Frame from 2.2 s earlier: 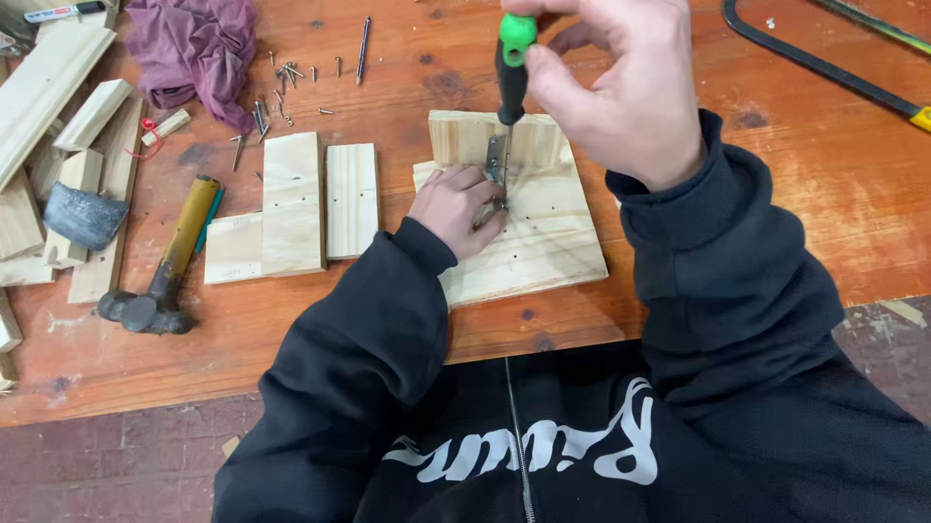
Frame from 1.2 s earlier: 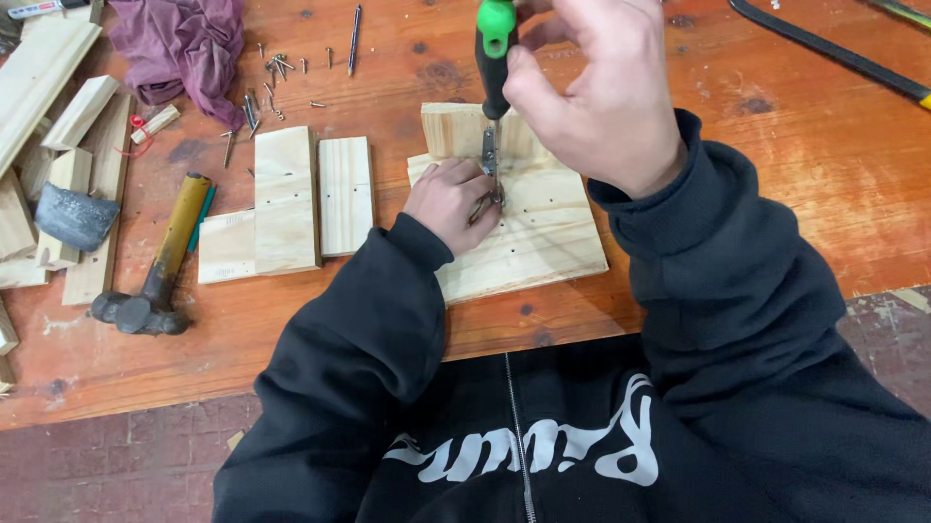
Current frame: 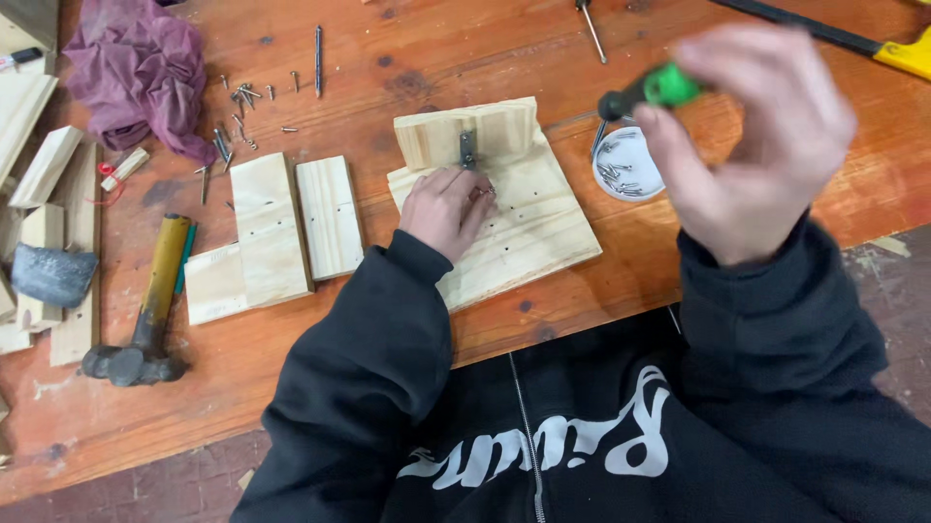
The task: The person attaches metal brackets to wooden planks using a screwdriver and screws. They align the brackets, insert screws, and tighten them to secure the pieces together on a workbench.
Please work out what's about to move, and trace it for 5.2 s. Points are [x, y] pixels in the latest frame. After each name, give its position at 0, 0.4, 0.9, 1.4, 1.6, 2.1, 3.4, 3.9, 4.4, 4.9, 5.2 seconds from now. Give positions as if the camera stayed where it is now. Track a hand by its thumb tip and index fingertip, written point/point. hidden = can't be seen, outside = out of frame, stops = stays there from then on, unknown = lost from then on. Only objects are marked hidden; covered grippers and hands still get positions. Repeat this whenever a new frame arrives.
green and black screwdriver: [614, 106] [602, 171] [590, 181] [590, 181] [590, 181] [585, 181] [483, 74] [495, 75] [490, 80] stops
small metal screw: [488, 192] [492, 187] [526, 219] [600, 182] [625, 169] hidden hidden hidden hidden hidden hidden
left hand: [488, 195]/[483, 192] [487, 191]/[487, 188] [513, 215]/[518, 220] [485, 197]/[483, 189] [465, 191]/[461, 189] [461, 194]/[454, 188] [476, 196]/[457, 178] stops
right hand: [642, 91]/[680, 47] [614, 207]/[635, 203] [546, 237]/[550, 219] [612, 175]/[613, 174] [631, 170]/[631, 167] [596, 215]/[613, 200] [461, 15]/[514, 8] [471, 21]/[525, 18] [463, 31]/[520, 35] [475, 28]/[506, 23] [484, 20]/outside

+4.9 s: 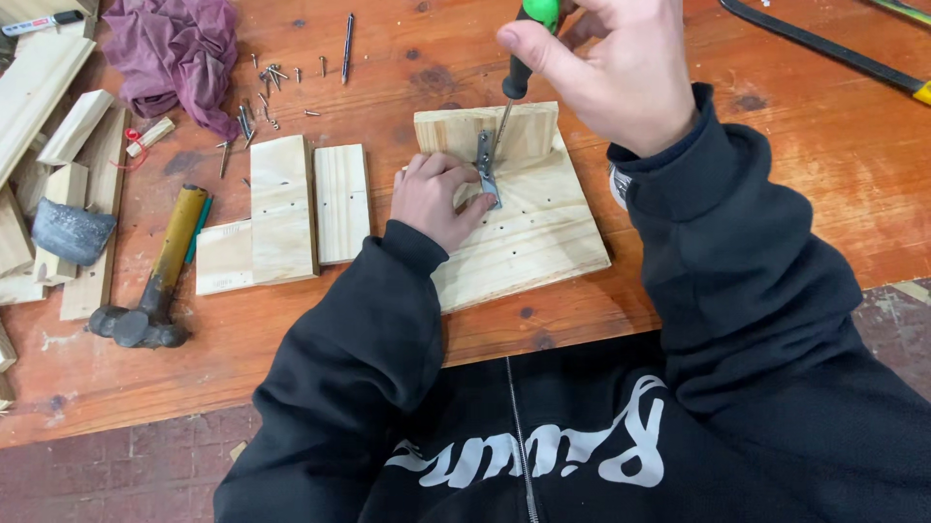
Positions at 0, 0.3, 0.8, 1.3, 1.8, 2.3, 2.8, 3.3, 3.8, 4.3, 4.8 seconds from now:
green and black screwdriver: [515, 87] [510, 85] [508, 88] [504, 90] [508, 80] [505, 82] [504, 85] [502, 85] [503, 94] [502, 89] [493, 78]
right hand: [507, 30]/[538, 28] [516, 23]/outside [498, 34]/[518, 22] [502, 27]/[523, 20] [539, 9]/outside [500, 30]/[545, 33] [508, 21]/[526, 11] [519, 21]/outside [493, 32]/[523, 21] [522, 19]/[530, 22] [510, 19]/outside

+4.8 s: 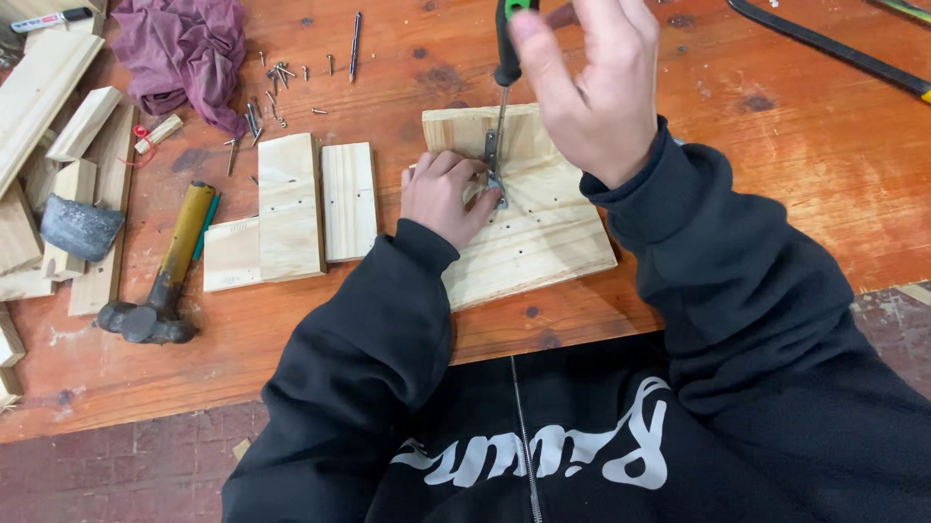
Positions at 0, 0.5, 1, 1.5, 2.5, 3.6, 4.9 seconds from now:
green and black screwdriver: [506, 76] [515, 77] [554, 63] [649, 165] [610, 199] [500, 89] [491, 70]
right hand: [524, 17]/outside [527, 14]/[544, 10] outside [668, 185]/[695, 172] [619, 240]/[614, 226] [478, 19]/outside [484, 19]/outside

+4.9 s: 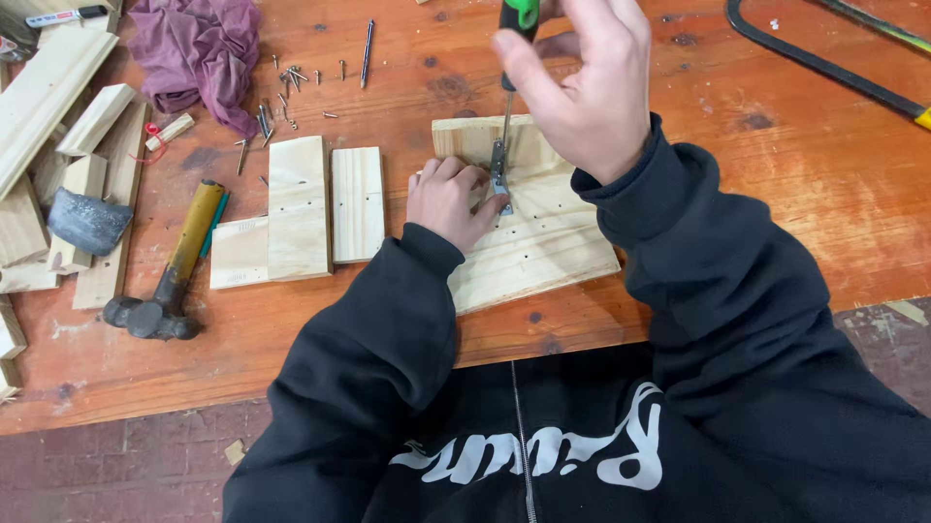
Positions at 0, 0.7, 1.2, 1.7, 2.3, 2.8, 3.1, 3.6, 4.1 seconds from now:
green and black screwdriver: [511, 81] [528, 63] [515, 70] [597, 82] [654, 194] [625, 224] [626, 213] stops
small metal screw: [500, 180] [498, 179] [496, 180] [501, 175] [515, 184] [535, 201] [555, 234] [552, 235] [659, 200]
left hand: [504, 197]/[483, 184] [505, 197]/[484, 183] [504, 195]/[485, 182] [500, 182]/[495, 179] [512, 189]/[512, 187] [528, 208]/[533, 207] [552, 232]/[554, 232] [551, 235]/[553, 230] [523, 221]/[513, 217]
right hand: [507, 34]/[521, 13] [530, 5]/[548, 12] [533, 33]/[529, 15] [612, 35]/outside [660, 218]/[703, 224] [626, 251]/[644, 242] [572, 245]/[574, 233] [563, 237]/[560, 233] [670, 203]/[673, 199]

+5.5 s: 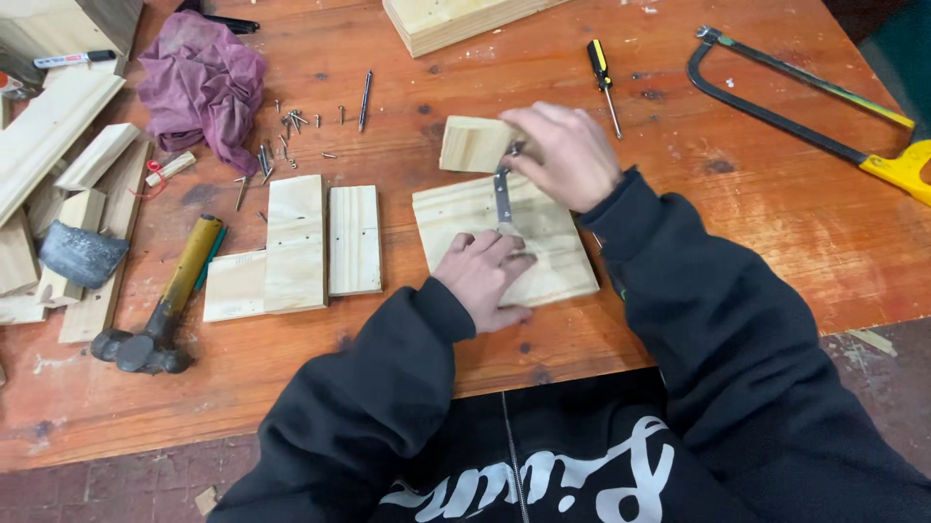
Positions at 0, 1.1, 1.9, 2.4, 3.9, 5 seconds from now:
green and black screwdriver: [611, 249] [611, 249] [606, 257] [615, 240] [553, 273] [556, 255]
wide square wooden board: [503, 241] [474, 131] stops
small wooden plank with metal L-bracket: [502, 148] [495, 236] [495, 207] [466, 176] [448, 157] [441, 163]
left hand: [525, 315]/[527, 261] [512, 239]/[505, 205] [479, 234]/[469, 205] [454, 206]/[444, 178] [438, 189]/[430, 163] [435, 198]/[422, 170]
right hand: [509, 162]/[501, 122] [508, 251]/[503, 229] [592, 280]/[609, 258] [618, 255]/[608, 230] [567, 271]/[543, 265] [557, 261]/[555, 243]

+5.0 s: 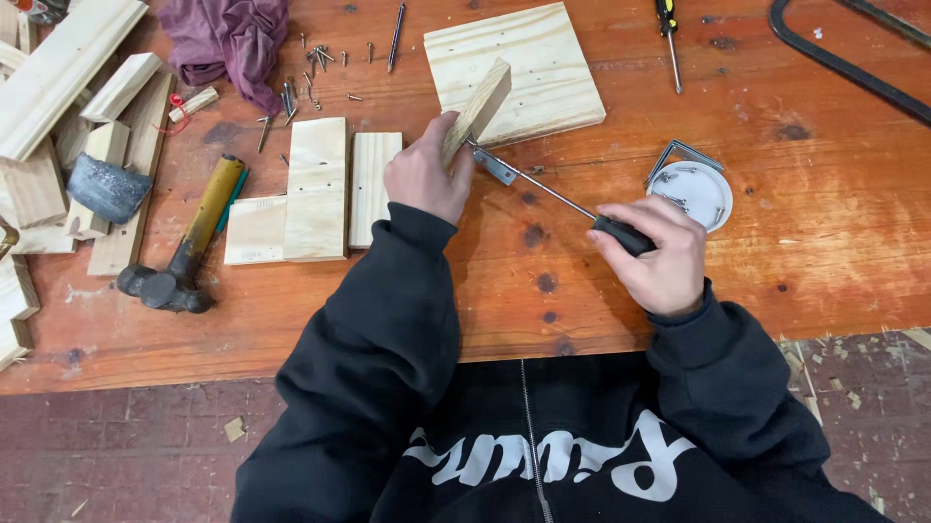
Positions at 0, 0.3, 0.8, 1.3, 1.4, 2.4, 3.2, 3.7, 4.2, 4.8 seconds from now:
green and black screwdriver: [599, 222] [591, 230] [594, 225] [599, 223] [600, 224] [598, 224] [640, 212] [660, 186] [638, 202] [628, 169]
small wooden plank with metal L-bracket: [476, 112] [475, 110] [477, 110] [474, 109] [476, 109] [473, 107] [487, 109] [524, 135] [531, 143] [556, 162]
left hand: [466, 151]/[454, 120] [466, 152]/[454, 121] [466, 152]/[454, 121] [463, 151]/[452, 120] [465, 151]/[453, 120] [466, 148]/[452, 116] [480, 149]/[466, 122] [509, 172]/[498, 140] [517, 179]/[507, 148] [534, 192]/[534, 158]
right hand: [595, 229]/[594, 209] [602, 225]/[588, 235] [598, 222]/[599, 240] [593, 229]/[606, 223] [588, 232]/[605, 222] [604, 220]/[602, 229] [633, 215]/[639, 198] [650, 200]/[665, 187] [634, 211]/[649, 204] [550, 200]/[558, 194]

